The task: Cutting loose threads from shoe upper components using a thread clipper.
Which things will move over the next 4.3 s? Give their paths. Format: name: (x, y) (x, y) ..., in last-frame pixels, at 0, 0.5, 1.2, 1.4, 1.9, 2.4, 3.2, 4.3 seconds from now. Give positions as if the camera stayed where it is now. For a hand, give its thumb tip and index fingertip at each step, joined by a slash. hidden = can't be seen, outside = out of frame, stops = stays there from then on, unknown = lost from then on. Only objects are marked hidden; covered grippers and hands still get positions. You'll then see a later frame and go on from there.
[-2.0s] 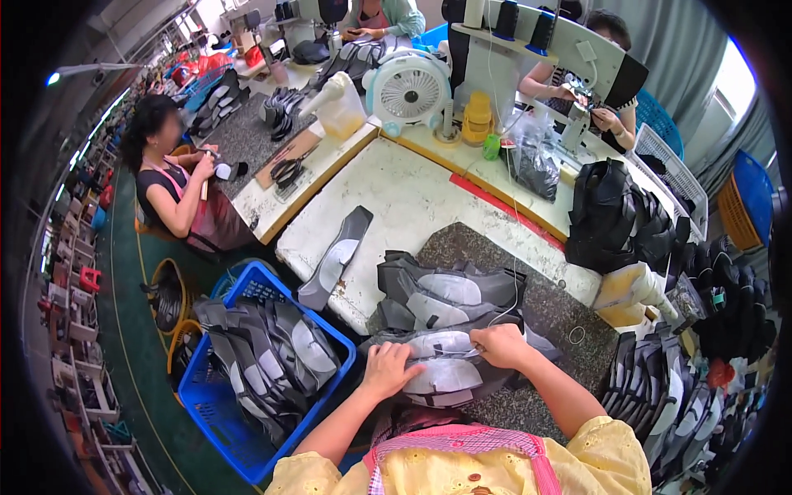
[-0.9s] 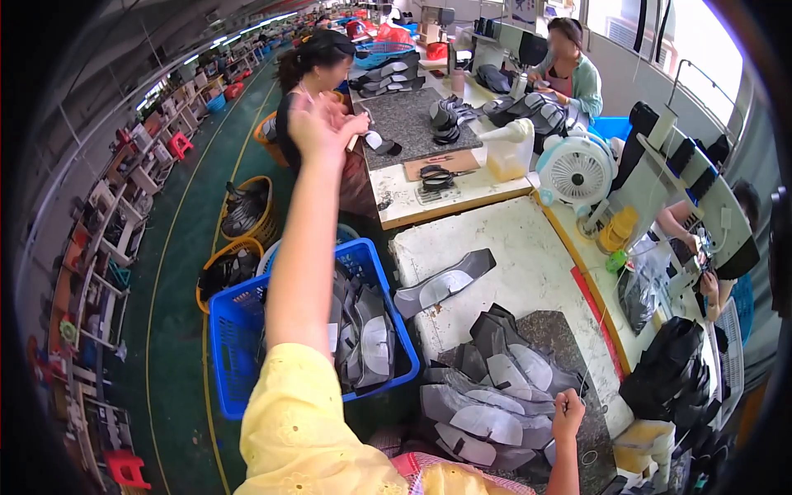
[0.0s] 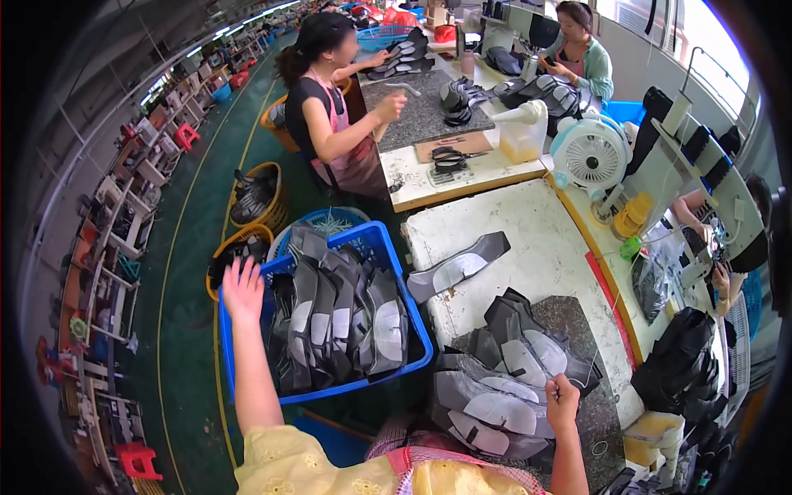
metal thread clipper: (556, 391) (555, 398) (536, 403) (539, 402) (534, 408) (523, 421) (508, 401) (539, 417)
long white thread: (538, 359) (587, 362) (568, 350) (566, 352) (568, 361) (567, 376) (568, 371) (579, 374)
left hand: (225, 268)/(237, 259) (259, 337)/(256, 334) (514, 411)/(525, 377) (510, 404)/(510, 403) (492, 388)/(492, 390) (466, 379)/(460, 380) (456, 363)/(453, 361) (512, 428)/(523, 411)
right hand: (547, 383)/(552, 389) (543, 384)/(548, 391) (525, 391)/(530, 396) (525, 393)/(531, 397) (516, 404)/(522, 402) (513, 419)/(518, 411) (508, 405)/(513, 399) (533, 417)/(543, 418)

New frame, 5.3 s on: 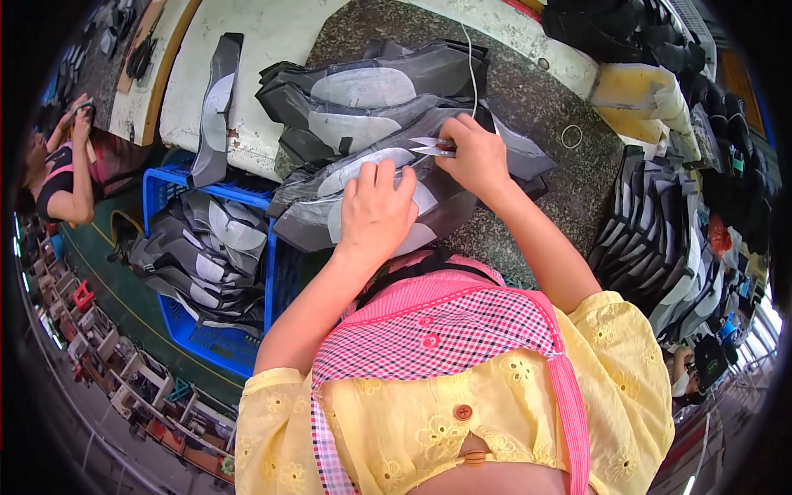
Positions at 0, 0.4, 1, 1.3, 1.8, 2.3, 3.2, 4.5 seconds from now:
metal thread clipper: (433, 147) (483, 148) (494, 126) (457, 157) (482, 101) (425, 255) (420, 163) (439, 133)
long white thread: (474, 80) (466, 94) (471, 74) (471, 74) (474, 49) (400, 100) (423, 61) (472, 53)
grey and black shoe upper: (384, 210) (385, 210) (385, 211) (313, 255) (221, 110) (216, 116) stops
grey and black shoe upper: (359, 170) (359, 170) (359, 170) (359, 170) (359, 170) (359, 170) (359, 170) (380, 176)
left hand: (405, 200)/(410, 171) (415, 185)/(406, 164) (418, 186)/(407, 172) (269, 234)/(266, 211) (249, 84)/(251, 81) (370, 163)/(392, 190) (299, 174)/(295, 183) (375, 176)/(367, 155)
right hand: (444, 156)/(449, 140) (483, 166)/(492, 145) (488, 135)/(497, 123) (458, 166)/(446, 131) (469, 119)/(473, 118) (420, 236)/(417, 222) (416, 170)/(403, 162) (441, 143)/(447, 134)

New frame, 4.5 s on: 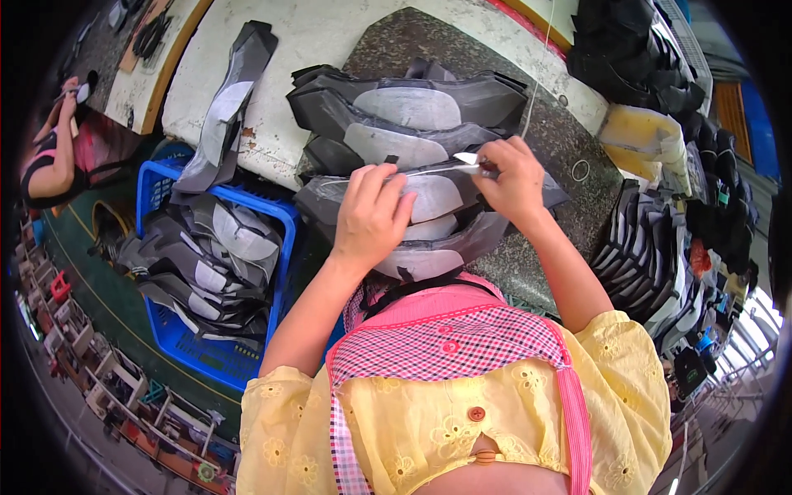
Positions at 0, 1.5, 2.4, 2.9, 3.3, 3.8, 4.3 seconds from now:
metal thread clipper: (476, 162) (498, 146) (498, 82) (476, 281) (492, 287) (481, 264) (473, 262)
long white thread: (532, 99) (485, 99) (474, 52) (490, 178) (409, 180) (505, 167) (494, 147)
grey and black shoe upper: (415, 198) (390, 202) (227, 101) (218, 100) stops
left hand: (414, 199)/(410, 178) (449, 164)/(444, 159) (227, 85)/(217, 71) (457, 209)/(473, 229) (413, 240)/(414, 231) (364, 260)/(363, 258) (357, 218)/(349, 218)
right hand: (477, 172)/(484, 164) (497, 152)/(500, 141) (491, 82)/(505, 70) (478, 273)/(479, 268) (463, 271)/(452, 251) (458, 272)/(463, 267) (461, 261)/(457, 253)

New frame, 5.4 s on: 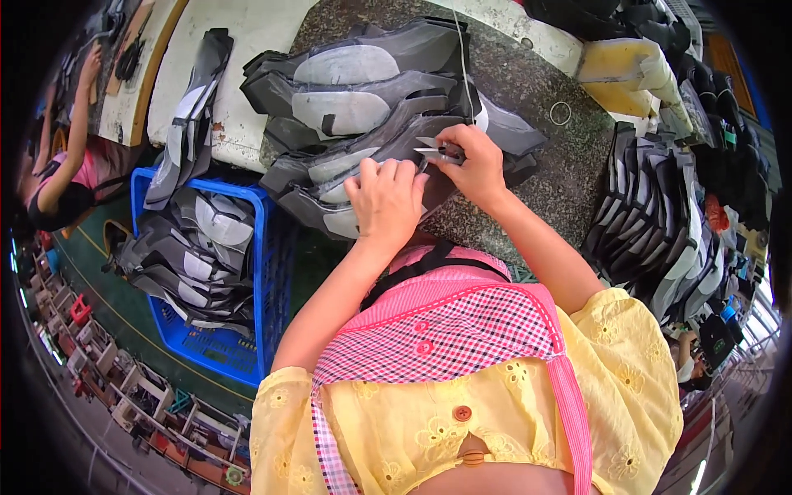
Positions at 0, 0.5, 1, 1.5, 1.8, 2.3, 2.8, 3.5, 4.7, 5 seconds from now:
metal thread clipper: (441, 151) (476, 179) (462, 164) (427, 153) (427, 142) (464, 90) (498, 46) (419, 66) (446, 105) (445, 111)
long white thread: (467, 80) (434, 110) (409, 108) (414, 68) (414, 68) (414, 68) (414, 68) (435, 24) (440, 155) (470, 91)
grey and black shoe upper: (365, 217) (376, 209) (379, 210) (384, 215) (179, 177) (187, 99) (180, 102) stops
left hand: (424, 183)/(414, 176) (420, 179)/(413, 172) (421, 182)/(417, 177) (421, 202)/(421, 192) (146, 197)/(154, 171) (186, 85)/(165, 78) (373, 57)/(369, 24) (396, 80)/(389, 76) (357, 258)/(350, 256) (288, 197)/(287, 206)
right hand: (437, 159)/(443, 141) (470, 193)/(478, 169) (459, 174)/(461, 157) (423, 170)/(416, 142) (415, 159)/(415, 135) (445, 108)/(470, 88) (475, 54)/(490, 53) (426, 72)/(412, 51) (436, 116)/(432, 104) (419, 220)/(425, 213)

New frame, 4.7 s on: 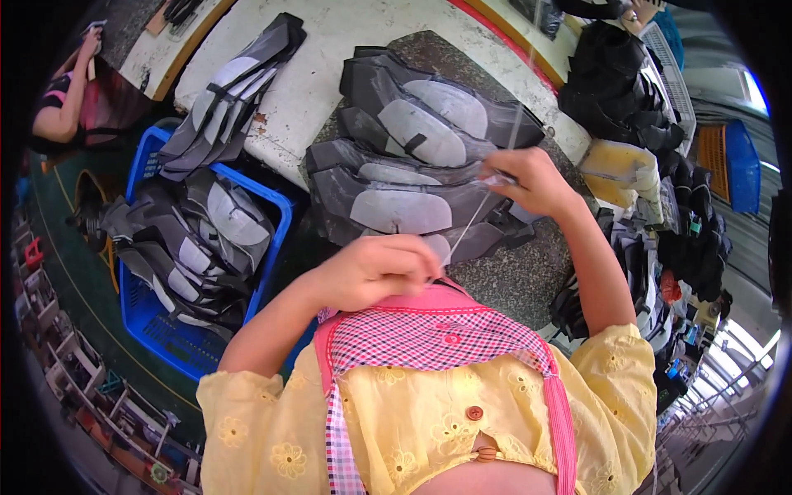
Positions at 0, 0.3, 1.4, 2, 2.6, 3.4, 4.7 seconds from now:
metal thread clipper: (497, 179) (492, 183) (474, 195) (468, 190) (487, 189) (412, 171) (492, 134)
long white thread: (476, 217) (514, 172) (512, 139) (501, 136) (476, 131) (475, 111) (485, 98)
grey and black shoe upper: (401, 210) (401, 210) (403, 212) (391, 216) (389, 213) (373, 217) (216, 68)
left hand: (416, 293)/(410, 289) (335, 218)/(329, 226) (429, 218)/(434, 201) (436, 215)/(446, 192) (441, 203)/(446, 189) (412, 244)/(381, 236) (293, 74)/(282, 54)
right hand: (487, 186)/(486, 175) (453, 267)/(458, 262) (469, 199)/(477, 191) (469, 191)/(477, 185) (487, 197)/(496, 187) (416, 189)/(423, 167) (482, 134)/(488, 134)

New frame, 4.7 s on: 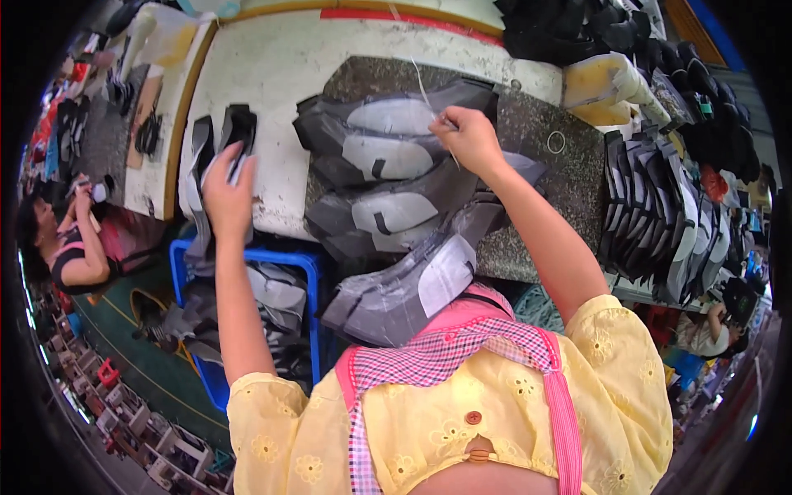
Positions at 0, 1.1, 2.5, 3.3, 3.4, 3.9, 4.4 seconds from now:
metal thread clipper: (445, 123) (425, 206) (450, 173) (477, 174) (477, 172) (467, 164) (435, 165)
long white thread: (424, 93) (442, 128) (482, 112) (452, 124) (454, 124) (452, 97) (452, 97)
grey and black shoe upper: (394, 212) (394, 212) (378, 210) (385, 206) (385, 206) (384, 206) (121, 228)
left hand: (254, 163)/(239, 151) (340, 212)/(341, 221) (431, 201)/(430, 183) (432, 176)/(425, 174) (433, 176)/(425, 174) (430, 178)/(426, 176) (67, 258)/(65, 251)
right hand: (436, 128)/(444, 124) (414, 216)/(418, 206) (455, 176)/(460, 167) (471, 186)/(485, 161) (471, 185)/(484, 162) (466, 166)/(470, 158) (431, 185)/(436, 156)

